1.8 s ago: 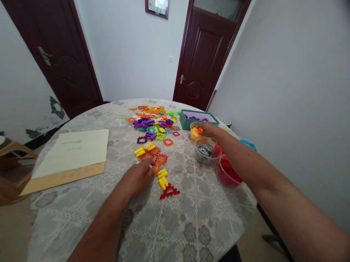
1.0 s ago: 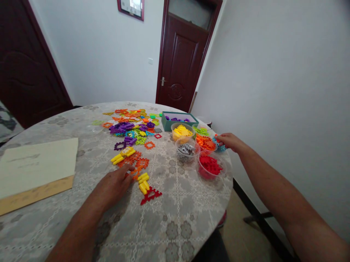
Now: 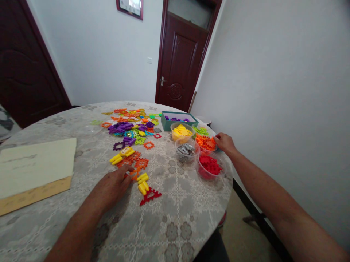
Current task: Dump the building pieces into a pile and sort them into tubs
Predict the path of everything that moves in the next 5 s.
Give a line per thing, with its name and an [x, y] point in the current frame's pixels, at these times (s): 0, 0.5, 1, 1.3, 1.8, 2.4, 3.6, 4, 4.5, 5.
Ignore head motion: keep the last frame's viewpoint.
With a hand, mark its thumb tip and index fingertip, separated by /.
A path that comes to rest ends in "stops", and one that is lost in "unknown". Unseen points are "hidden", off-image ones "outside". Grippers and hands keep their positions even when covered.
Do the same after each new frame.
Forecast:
orange triangle piece: [135, 174] [135, 174] [145, 175] [155, 188] [208, 140] [206, 139] hidden hidden hidden hidden
red triangle piece: [150, 196] [150, 196] [150, 196] [150, 196] [150, 196] [150, 196] [150, 196] [151, 199] [211, 162] hidden
bunch of yellow tube pieces: [143, 183] [143, 183] [143, 183] [143, 183] [143, 183] [143, 183] [143, 183] [144, 186] [147, 185] [147, 189]
left hand: [131, 175]/[133, 171] [131, 175]/[134, 171] [143, 177]/[147, 173] [150, 193]/[154, 191] [149, 186]/[150, 183] [144, 187]/[147, 183] [140, 186]/[146, 181] [140, 190]/[148, 178] [141, 190]/[147, 181] [143, 190]/[147, 182]
right hand: [214, 138]/[215, 138] [216, 139]/[215, 137] [196, 158]/[192, 153] [164, 186]/[162, 183] [210, 144]/[211, 144] [209, 138]/[209, 138] [185, 166]/[183, 163] [153, 202]/[154, 200] [209, 165]/[205, 157] [209, 164]/[207, 161]

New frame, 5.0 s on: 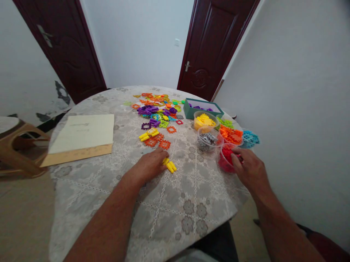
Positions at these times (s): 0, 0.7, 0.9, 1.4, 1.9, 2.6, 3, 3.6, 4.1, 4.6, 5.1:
bunch of yellow tube pieces: [170, 165] [169, 163] [171, 164] [188, 140] [202, 119] hidden hidden hidden hidden hidden hidden
bunch of yellow pieces with window tile: [149, 134] [149, 134] [149, 134] [149, 134] [149, 134] [149, 134] [148, 135] [147, 138] [157, 145] [157, 142] [159, 145]
left hand: [166, 166]/[169, 160] [168, 165]/[166, 159] [175, 164]/[173, 156] [180, 165]/[178, 159] [162, 149]/[162, 147] [146, 146]/[147, 144] [138, 148]/[141, 144] [139, 149]/[141, 145] [160, 150]/[160, 139] [156, 137]/[159, 145] [153, 134]/[158, 143]
right hand: [234, 155]/[232, 152] [172, 171]/[169, 160] [175, 170]/[171, 157] [176, 169]/[169, 161] [204, 125]/[199, 119] [196, 116]/[192, 113] [147, 137]/[149, 127] [145, 141]/[146, 137] [156, 149]/[154, 143] [158, 148]/[158, 142] [169, 139]/[162, 138]

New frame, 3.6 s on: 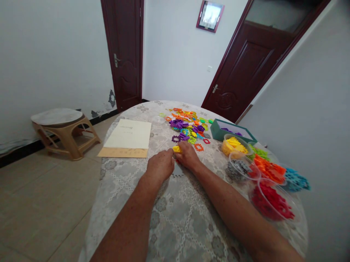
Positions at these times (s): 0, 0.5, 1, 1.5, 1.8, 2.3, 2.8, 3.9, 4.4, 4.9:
bunch of yellow pieces with window tile: [177, 149] [189, 159] [190, 156] [193, 160] [194, 165] [199, 167] [198, 170] [203, 165] [244, 138] [238, 144]
left hand: [172, 159]/[173, 155] [194, 166]/[194, 154] [194, 152]/[191, 160] [192, 149]/[192, 158] [196, 152]/[194, 163] [203, 160]/[200, 166] [205, 163]/[203, 165] [205, 161]/[202, 160] [183, 147]/[180, 147] [181, 150]/[179, 150]
right hand: [175, 152]/[176, 149] [188, 163]/[187, 157] [191, 162]/[190, 156] [203, 156]/[195, 154] [198, 156]/[191, 160] [202, 157]/[200, 154] [204, 156]/[194, 154] [202, 170]/[199, 157] [242, 141]/[242, 134] [248, 141]/[246, 135]

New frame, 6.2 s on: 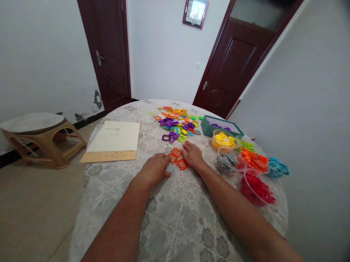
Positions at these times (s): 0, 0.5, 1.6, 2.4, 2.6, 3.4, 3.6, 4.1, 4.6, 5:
gray square piece: hidden hidden [180, 165] [194, 175] [191, 173] [231, 156] hidden hidden hidden hidden
bunch of orange square frames: [178, 159] [191, 178] [193, 167] [197, 162] [197, 162] [197, 162] [197, 162] [193, 162] [195, 164] [196, 167]
left hand: [169, 175]/[172, 164] [173, 185]/[184, 171] [180, 173]/[183, 161] [190, 177]/[199, 166] [187, 177]/[198, 162] [183, 161]/[185, 154] [179, 163]/[183, 156] [181, 171]/[186, 162] [183, 174]/[184, 172] [187, 174]/[195, 157]
right hand: [183, 149]/[182, 145] [195, 170]/[190, 160] [192, 173]/[189, 162] [196, 171]/[196, 172] [196, 172]/[192, 170] [226, 153]/[223, 149] [233, 154]/[228, 149] [198, 170]/[198, 167] [201, 164]/[202, 169] [197, 165]/[196, 171]

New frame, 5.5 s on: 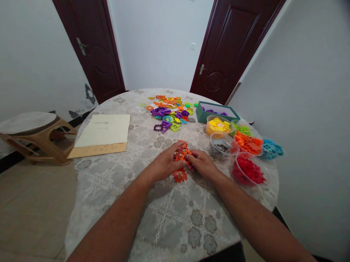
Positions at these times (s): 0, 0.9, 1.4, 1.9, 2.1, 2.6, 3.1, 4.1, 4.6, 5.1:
bunch of orange square frames: [182, 155] [177, 151] [176, 152] [167, 146] [167, 147] [174, 152] [171, 150] [176, 153] [176, 153] [182, 152]
left hand: [183, 162]/[187, 144] [171, 151]/[171, 141] [177, 158]/[178, 144] [167, 150]/[165, 137] [167, 150]/[165, 137] [175, 154]/[174, 142] [174, 152]/[172, 140] [178, 154]/[177, 143] [182, 154]/[179, 143] [189, 154]/[187, 144]
right hand: [185, 156]/[184, 161] [186, 158]/[188, 167] [182, 155]/[183, 161] [189, 156]/[186, 152] [187, 158]/[186, 158] [184, 158]/[182, 157] [187, 154]/[185, 145] [183, 158]/[182, 147] [181, 160]/[180, 148] [183, 153]/[183, 146]

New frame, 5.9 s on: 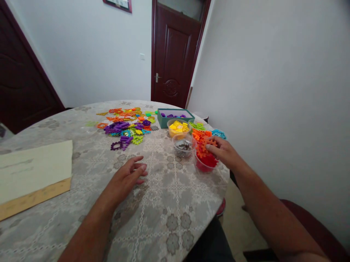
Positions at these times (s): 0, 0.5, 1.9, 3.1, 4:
heap of mostly purple pieces: [120, 132] [120, 132] [120, 132] [127, 149] [137, 164]
left hand: [148, 164]/[144, 158] [148, 166]/[145, 160] [133, 171]/[135, 165] [108, 168]/[111, 161] [135, 188]/[127, 165]
right hand: [204, 146]/[204, 145] [214, 147]/[214, 148] [127, 121]/[131, 120] [107, 148]/[110, 144] [115, 136]/[114, 132]

